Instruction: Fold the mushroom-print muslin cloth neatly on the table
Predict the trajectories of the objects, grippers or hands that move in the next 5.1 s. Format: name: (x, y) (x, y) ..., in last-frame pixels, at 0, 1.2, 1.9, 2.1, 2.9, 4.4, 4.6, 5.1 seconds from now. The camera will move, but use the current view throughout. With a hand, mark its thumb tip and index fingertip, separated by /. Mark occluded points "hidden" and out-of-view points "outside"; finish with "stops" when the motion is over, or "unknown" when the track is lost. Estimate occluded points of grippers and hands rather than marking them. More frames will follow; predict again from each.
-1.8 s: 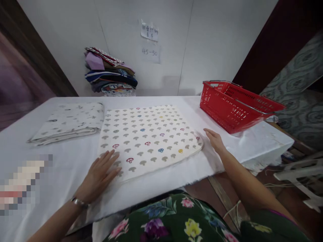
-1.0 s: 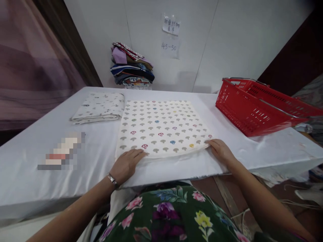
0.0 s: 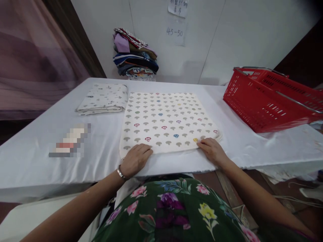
left hand: (149, 154)/(152, 154) (154, 153)/(154, 153) (157, 156)/(157, 154) (162, 153)/(163, 150) (159, 149)/(161, 149) (161, 149)/(163, 149) (161, 150)/(162, 151) (163, 154)/(163, 154)
right hand: (201, 147)/(196, 145) (202, 147)/(197, 146) (201, 151)/(198, 150) (197, 150)/(192, 148) (194, 149)/(190, 146) (193, 146)/(189, 147) (193, 147)/(190, 149) (192, 150)/(189, 149)

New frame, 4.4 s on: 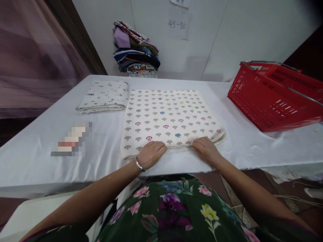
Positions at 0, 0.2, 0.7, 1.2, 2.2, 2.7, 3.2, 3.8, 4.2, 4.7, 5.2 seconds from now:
left hand: (162, 148)/(165, 148) (163, 149)/(164, 150) (165, 153)/(165, 153) (165, 148)/(166, 150) (168, 152)/(166, 151) (170, 154)/(169, 155) (168, 151)/(169, 151) (168, 148)/(169, 149) (169, 153)/(171, 152) (171, 155)/(172, 156) (169, 155)/(172, 153)

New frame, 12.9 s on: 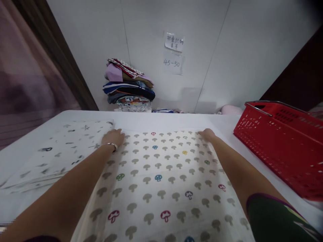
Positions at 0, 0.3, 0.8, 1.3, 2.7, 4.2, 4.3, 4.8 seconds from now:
mushroom-print muslin cloth: (163, 176) (162, 176) (163, 177) (163, 176) (168, 195) (169, 200) (169, 202) (168, 212)
left hand: (124, 134)/(121, 132) (124, 135)/(121, 136) (124, 134)/(122, 135) (130, 140)/(128, 135) outside/(118, 240) outside outside outside
right hand: (199, 133)/(203, 134) (200, 130)/(202, 130) (197, 129)/(200, 127) (189, 136)/(191, 131) (254, 199)/(245, 183) (248, 205)/(247, 202) (251, 210)/(247, 205) outside/(249, 232)

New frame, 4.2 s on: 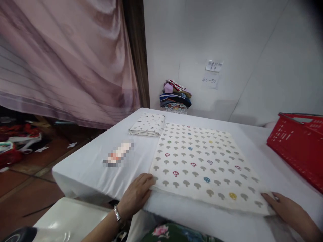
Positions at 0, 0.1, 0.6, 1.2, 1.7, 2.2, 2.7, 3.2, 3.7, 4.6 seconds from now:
left hand: (147, 189)/(157, 184) (148, 189)/(156, 183) (149, 187)/(158, 180) (157, 182)/(161, 174) (151, 185)/(158, 177) (149, 181)/(157, 176) (145, 185)/(155, 182) (161, 174)/(165, 163) (156, 174)/(161, 166) (145, 184)/(160, 179)
right hand: (263, 192)/(265, 194) (264, 193)/(263, 194) (260, 215)/(253, 195) (278, 211)/(260, 192) (277, 208)/(264, 192) (280, 214)/(268, 202) (280, 218)/(266, 207) (257, 189)/(251, 177) (263, 198)/(257, 182) (275, 217)/(264, 197)

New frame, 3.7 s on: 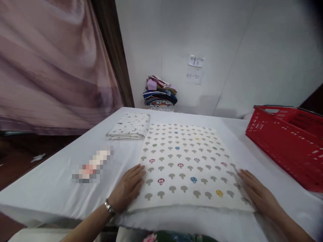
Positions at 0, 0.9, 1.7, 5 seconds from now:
left hand: (140, 183)/(146, 173) (126, 198)/(144, 189) (131, 208)/(142, 199) unknown
right hand: (245, 187)/(239, 173) (254, 203)/(246, 187) (263, 212)/(247, 197) (216, 128)/(216, 127)

